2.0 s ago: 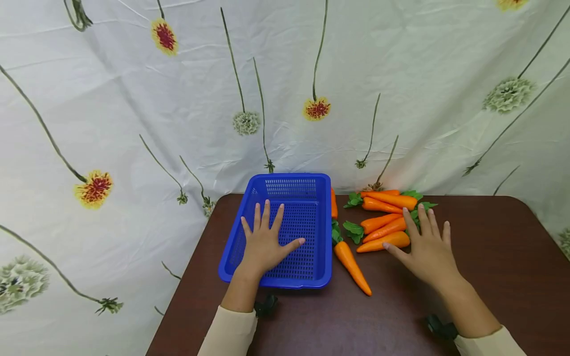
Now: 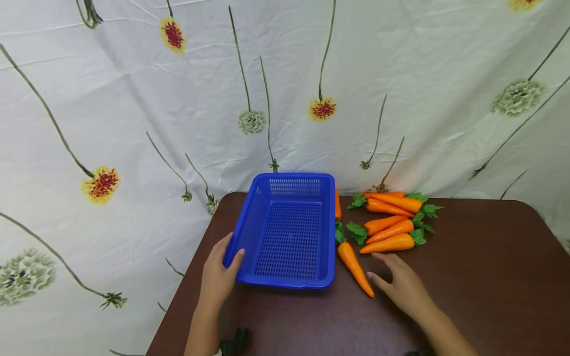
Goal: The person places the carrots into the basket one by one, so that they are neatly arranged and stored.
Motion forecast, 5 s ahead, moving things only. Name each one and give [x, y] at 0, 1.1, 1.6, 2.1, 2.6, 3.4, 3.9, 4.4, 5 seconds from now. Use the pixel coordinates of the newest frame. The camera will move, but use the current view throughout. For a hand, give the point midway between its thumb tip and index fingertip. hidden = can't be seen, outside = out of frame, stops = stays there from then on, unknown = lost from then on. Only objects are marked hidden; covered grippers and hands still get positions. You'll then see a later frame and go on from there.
orange toy carrot with green leaves: [354, 267] [352, 264] [352, 264] [362, 253] [368, 238] [338, 238] [319, 243] [302, 245] [290, 242]
left hand: [226, 241] [228, 249] stops
right hand: [358, 264] [348, 275] [350, 274] [361, 265] [366, 253] [340, 249] [323, 250] [306, 251] [295, 246]

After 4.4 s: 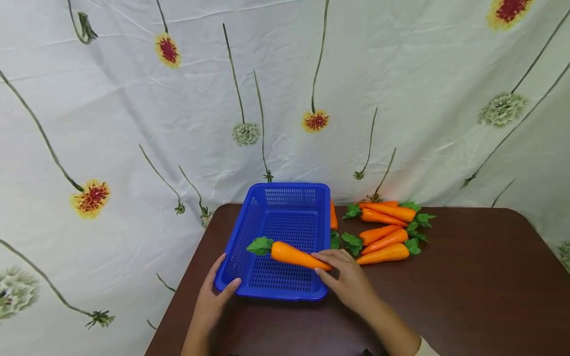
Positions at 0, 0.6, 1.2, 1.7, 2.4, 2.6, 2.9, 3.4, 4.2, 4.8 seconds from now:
orange toy carrot with green leaves: [297, 256] [285, 253] [284, 249] [285, 266] stops
right hand: [302, 262] [290, 257] [289, 252] [288, 251] [303, 243] [314, 241] [333, 238] [364, 238] [380, 248] [387, 254]

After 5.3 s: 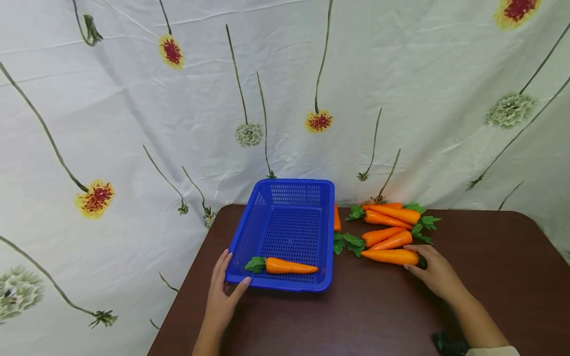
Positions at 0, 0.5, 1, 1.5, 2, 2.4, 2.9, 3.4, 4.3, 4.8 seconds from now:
orange toy carrot with green leaves: [393, 256] [393, 249] [385, 242] [371, 239] [350, 243] [332, 249] [311, 250] [291, 254] [277, 257] [284, 272]
right hand: [391, 256] [391, 250] [385, 244] [372, 243] [351, 246] [334, 250] [313, 251] [293, 256] [279, 257] [286, 249]

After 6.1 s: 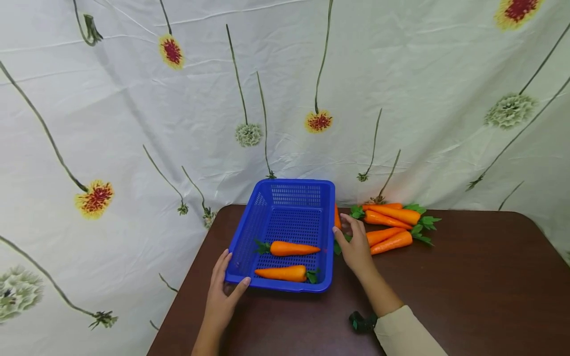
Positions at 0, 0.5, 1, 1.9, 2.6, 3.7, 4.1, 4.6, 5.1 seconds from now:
orange toy carrot with green leaves: [338, 219] [338, 219] [337, 219] [338, 220] [346, 209] [325, 207] [306, 222] [285, 237] [275, 247]
right hand: [326, 220] [326, 220] [326, 221] [327, 225] [339, 219] [324, 218] [310, 231] [292, 244] [282, 253]

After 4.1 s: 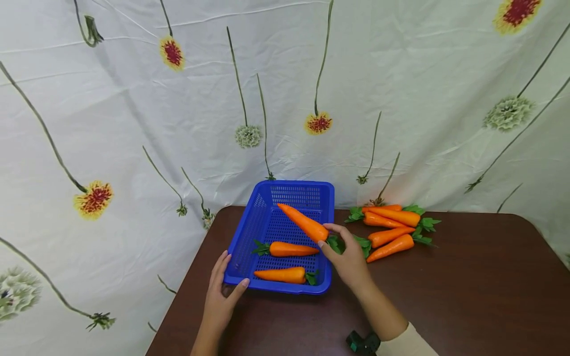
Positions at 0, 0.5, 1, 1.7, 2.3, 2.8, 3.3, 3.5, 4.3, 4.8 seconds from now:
orange toy carrot with green leaves: [305, 223] [285, 238] [274, 249] [272, 274] stops
right hand: [309, 233] [291, 246] [281, 255] [282, 256] [298, 249] [325, 239] [356, 238] [369, 235] [390, 236] [391, 244]

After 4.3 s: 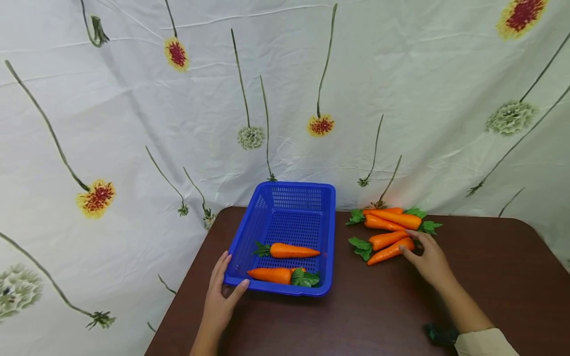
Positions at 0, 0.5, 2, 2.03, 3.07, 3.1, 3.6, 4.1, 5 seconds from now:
orange toy carrot with green leaves: [393, 250] [393, 248] [396, 244] [396, 244] [370, 246] [368, 247] [345, 253] [326, 253] [289, 254]
right hand: [391, 238] [392, 247] [396, 250] [396, 249] [370, 252] [368, 252] [348, 256] [329, 254] [293, 255]

